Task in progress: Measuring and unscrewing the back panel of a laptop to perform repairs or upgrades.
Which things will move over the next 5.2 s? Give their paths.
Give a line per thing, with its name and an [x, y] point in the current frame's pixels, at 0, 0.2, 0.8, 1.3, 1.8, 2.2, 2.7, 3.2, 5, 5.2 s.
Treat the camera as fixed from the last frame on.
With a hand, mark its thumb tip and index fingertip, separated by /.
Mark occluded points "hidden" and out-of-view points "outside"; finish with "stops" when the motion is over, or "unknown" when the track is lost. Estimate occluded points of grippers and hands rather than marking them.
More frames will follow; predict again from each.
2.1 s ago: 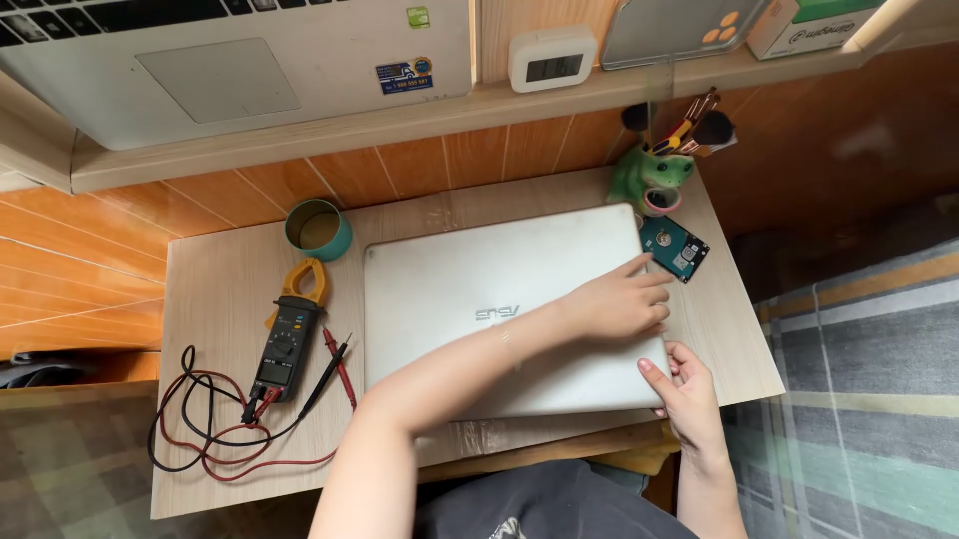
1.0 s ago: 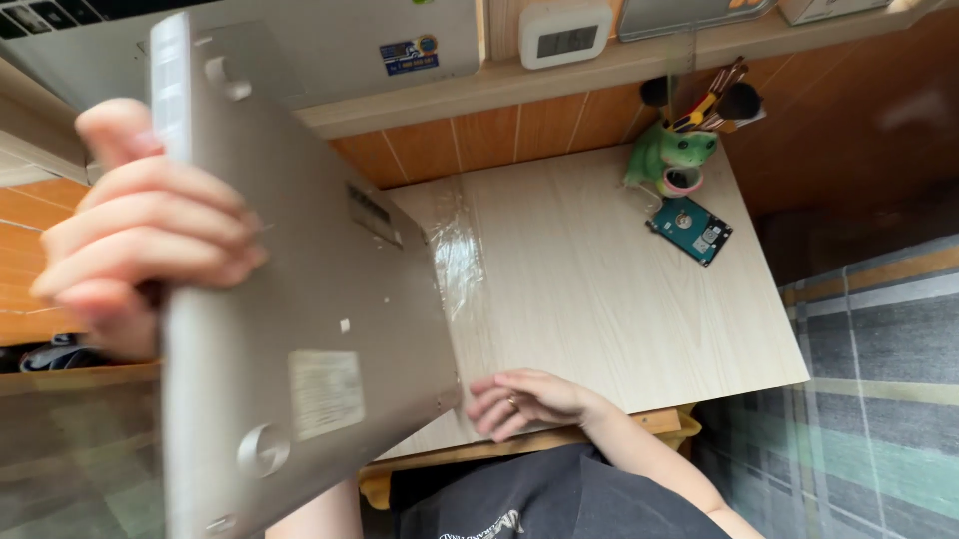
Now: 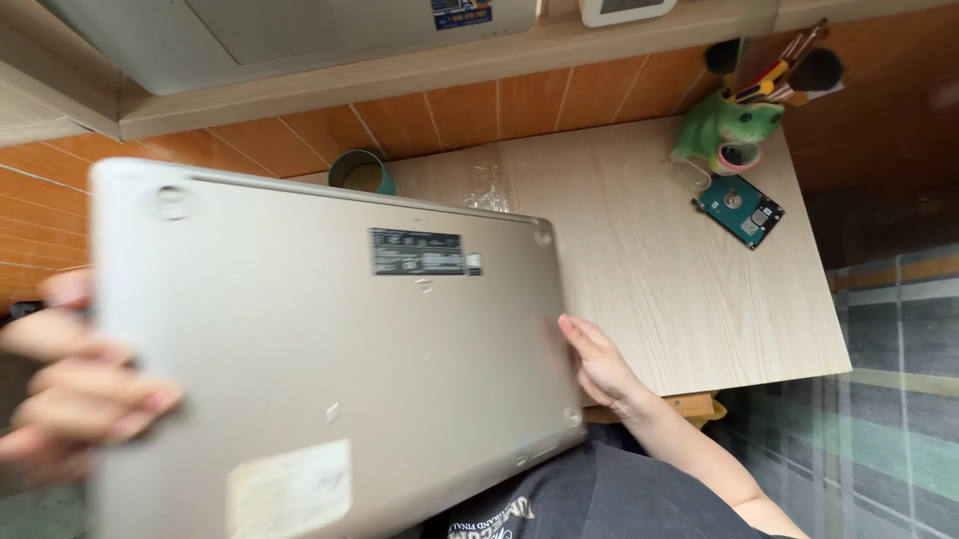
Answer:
silver ASUS laptop: [352, 344] [476, 329] [549, 308] [541, 277] [541, 276] [548, 270] [543, 276] stops
right hand: [573, 318]/[549, 325] [624, 303]/[609, 309] [665, 280]/[667, 280] [639, 265]/[672, 249] [637, 264]/[688, 236] [644, 264]/[693, 232] [613, 238]/[649, 204] [612, 235]/[646, 199] [614, 231]/[648, 195] [617, 230]/[653, 196]

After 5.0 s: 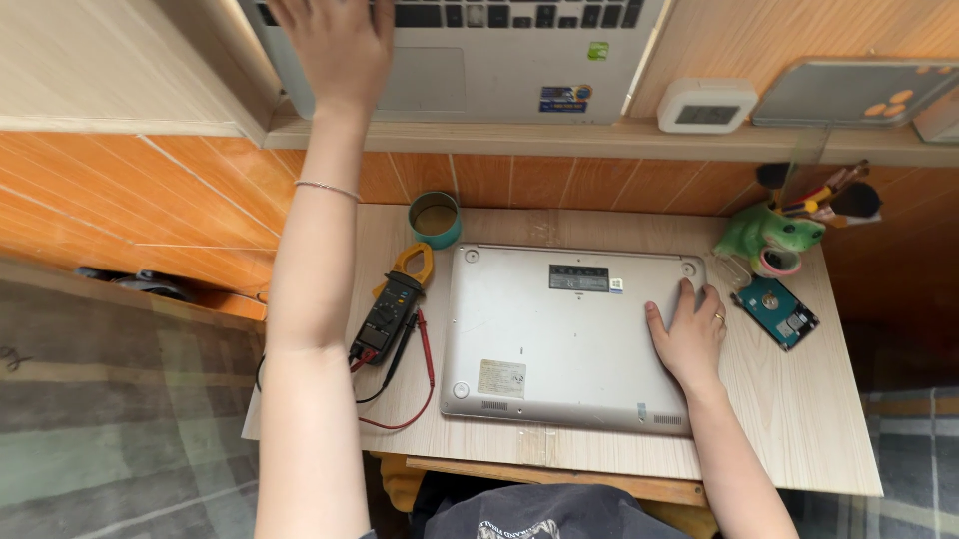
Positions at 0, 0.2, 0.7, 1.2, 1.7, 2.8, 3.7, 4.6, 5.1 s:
clear plastic ruler with green stripe: [803, 168] [803, 168] [803, 168] [803, 168] [803, 168] [803, 168] [810, 162] [620, 272] [617, 310]
right hand: [650, 308]/[687, 281] [653, 308]/[692, 282] [799, 251]/[803, 241] [824, 213]/[831, 195] [857, 174]/[880, 179] [843, 216]/[879, 169] [795, 178]/[838, 164] [669, 282]/[651, 265] [635, 272]/[633, 253]

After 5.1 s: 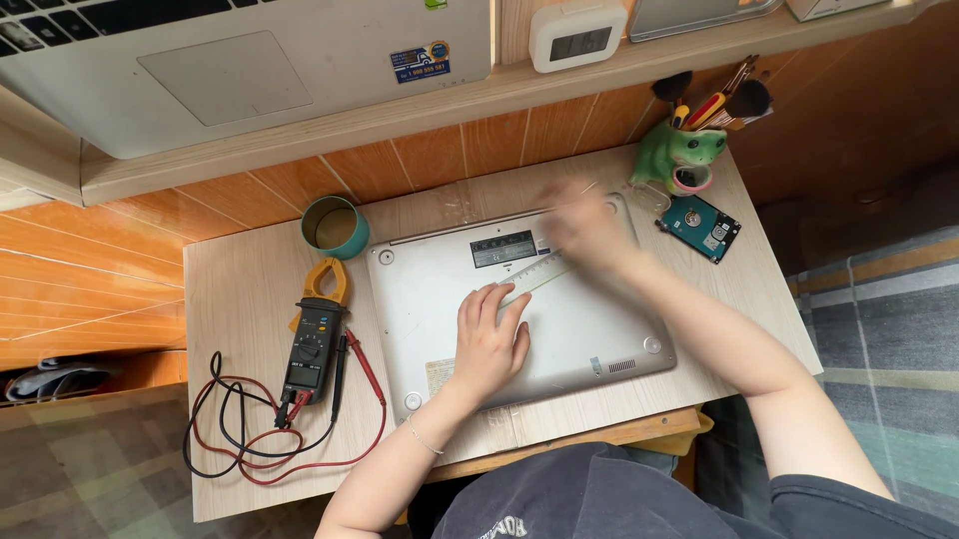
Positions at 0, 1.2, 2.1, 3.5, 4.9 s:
clear plastic ruler with green stripe: [542, 271] [540, 277] [540, 277] [483, 281] [470, 302]
yellow and blue screwdriver: [677, 117] [517, 296] [404, 365] [386, 291] [356, 325]
left hand: [521, 327]/[526, 299] [525, 323]/[508, 288] [432, 352]/[411, 353] [415, 284]/[392, 280] [395, 322]/[369, 323]
right hand: [552, 226]/[545, 207] [538, 316]/[556, 304] [628, 297]/[661, 260] [528, 303]/[526, 261] [525, 315]/[515, 291]

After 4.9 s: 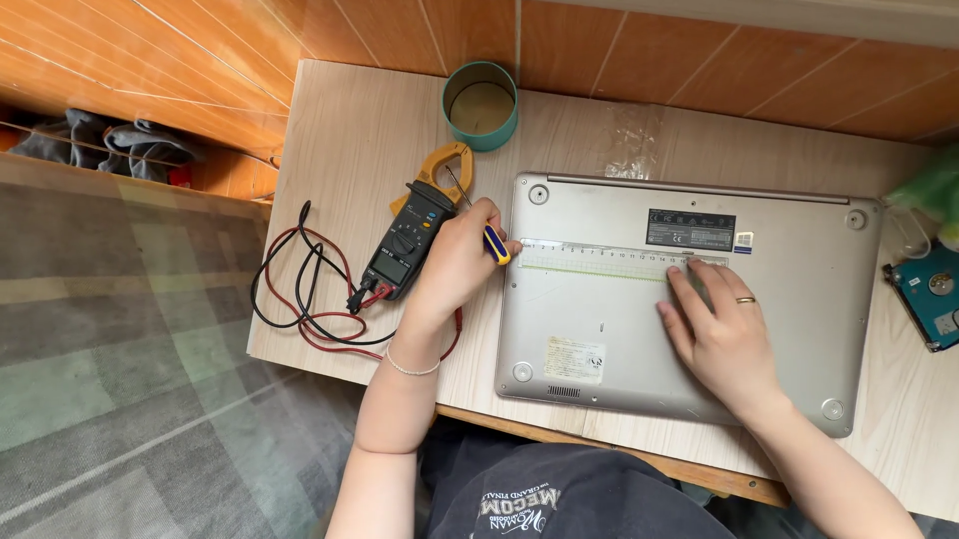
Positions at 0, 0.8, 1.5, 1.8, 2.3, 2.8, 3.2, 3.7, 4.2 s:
clear plastic ruler with green stripe: [617, 262] [612, 260] [613, 261] [613, 258] [672, 298] [801, 288] [812, 277] [819, 275] [765, 305]
yellow and blue screwdriver: [485, 232] [489, 233] [488, 236] [497, 237] [569, 347] [678, 326] [687, 318] [691, 317] [652, 335]
left hand: [520, 245]/[493, 234] [515, 235]/[496, 235] [520, 241]/[495, 239] [522, 243]/[504, 235] [581, 337]/[565, 329] [697, 344]/[683, 314] [705, 342]/[696, 303] [709, 339]/[693, 304] [662, 343]/[662, 318]
right hand: [668, 302]/[672, 271] [627, 333]/[659, 274] [711, 280]/[723, 260] [708, 265]/[713, 248] [763, 304]/[764, 283] [905, 295]/[902, 280] [923, 280]/[920, 270] [924, 285]/[926, 271] [820, 336]/[829, 267]

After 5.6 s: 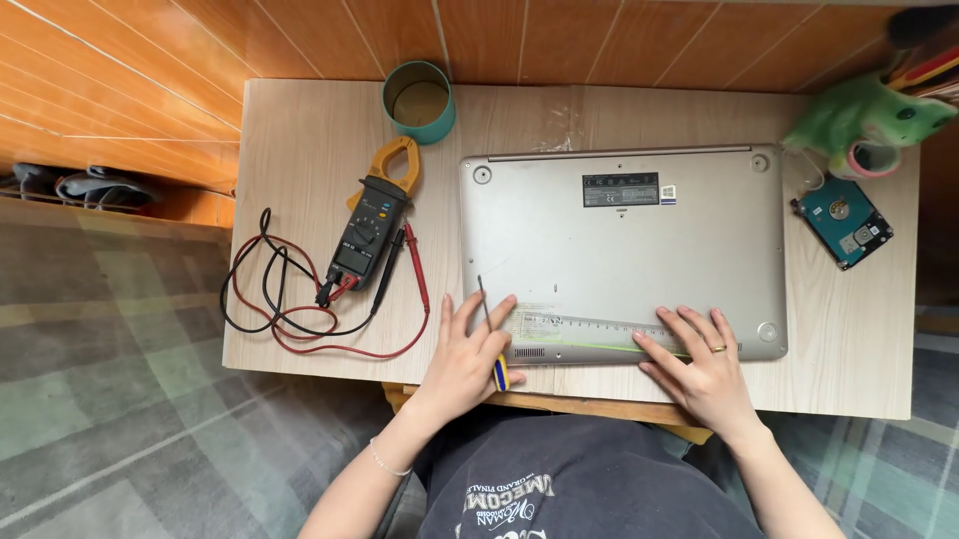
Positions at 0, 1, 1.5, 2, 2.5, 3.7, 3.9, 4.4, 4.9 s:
silver ASUS laptop: [623, 252] [616, 191] [618, 191] [618, 191] [618, 191] [618, 191] [618, 191] [618, 191] [613, 197]
clear plastic ruler with green stripe: [599, 335] [570, 261] [528, 276] [522, 279] [531, 274] [901, 221] [902, 211] [884, 230] [882, 239]
yellow and blue screwdriver: [496, 353] [504, 308] [456, 326] [449, 323] [454, 335] [461, 315] [461, 313] [466, 320] [469, 289]
left hand: [526, 367]/[501, 341] [516, 299]/[501, 286] [476, 308]/[460, 310] [463, 298]/[450, 312] [482, 310]/[459, 317] [486, 292]/[470, 305] [488, 292]/[471, 304] [493, 294]/[475, 306] [492, 278]/[477, 272]
right hand: [645, 363]/[638, 333] [618, 298]/[611, 266] [589, 297]/[571, 277] [579, 296]/[565, 281] [587, 301]/[583, 281] [895, 250]/[902, 229] [881, 247]/[898, 217] [861, 281]/[861, 228] [747, 278]/[814, 247]

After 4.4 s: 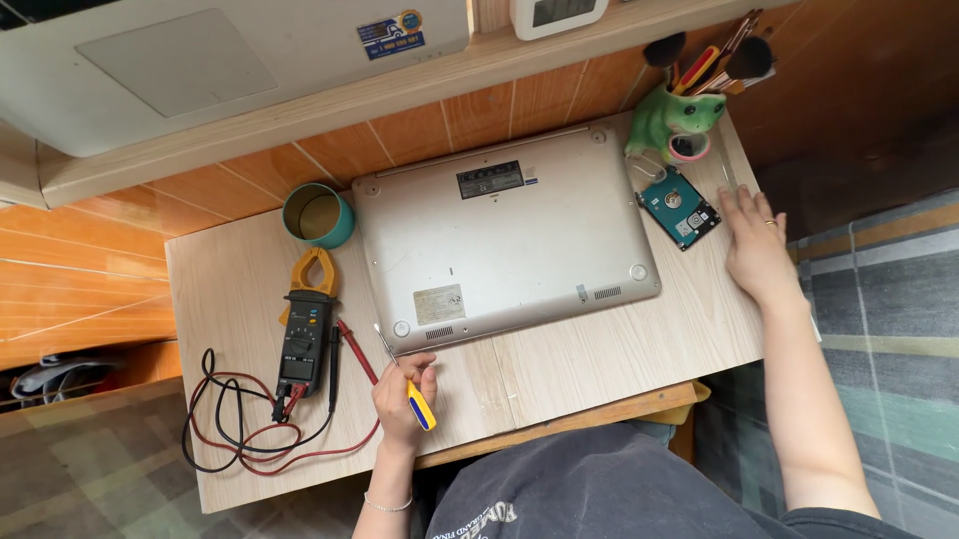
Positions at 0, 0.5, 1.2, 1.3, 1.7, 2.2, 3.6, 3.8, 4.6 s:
silver ASUS laptop: [505, 240] [501, 243] [521, 282] [524, 298] stops
yellow and blue screwdriver: [414, 395] [406, 367] [426, 411] [424, 433] [448, 504] [503, 391] [537, 163] stops
red and yellow utility knife: [695, 69] [695, 69] [695, 69] [695, 69] [695, 69] [695, 69] [695, 69] [692, 70] [684, 238]
left hand: [431, 362]/[418, 380] [424, 348]/[409, 348] [438, 381]/[408, 367] [440, 402]/[411, 391] [482, 510]/[490, 464] [488, 412]/[492, 388] [502, 336]/[501, 322] [501, 336]/[502, 326] [503, 343]/[509, 333]
right hand: [741, 233]/[721, 191] [642, 268]/[684, 223] [628, 326]/[663, 287] [635, 340]/[669, 297] [544, 393]/[525, 354] [584, 344]/[575, 332] [616, 123]/[617, 118] [720, 65]/[713, 53] [691, 242]/[701, 233]

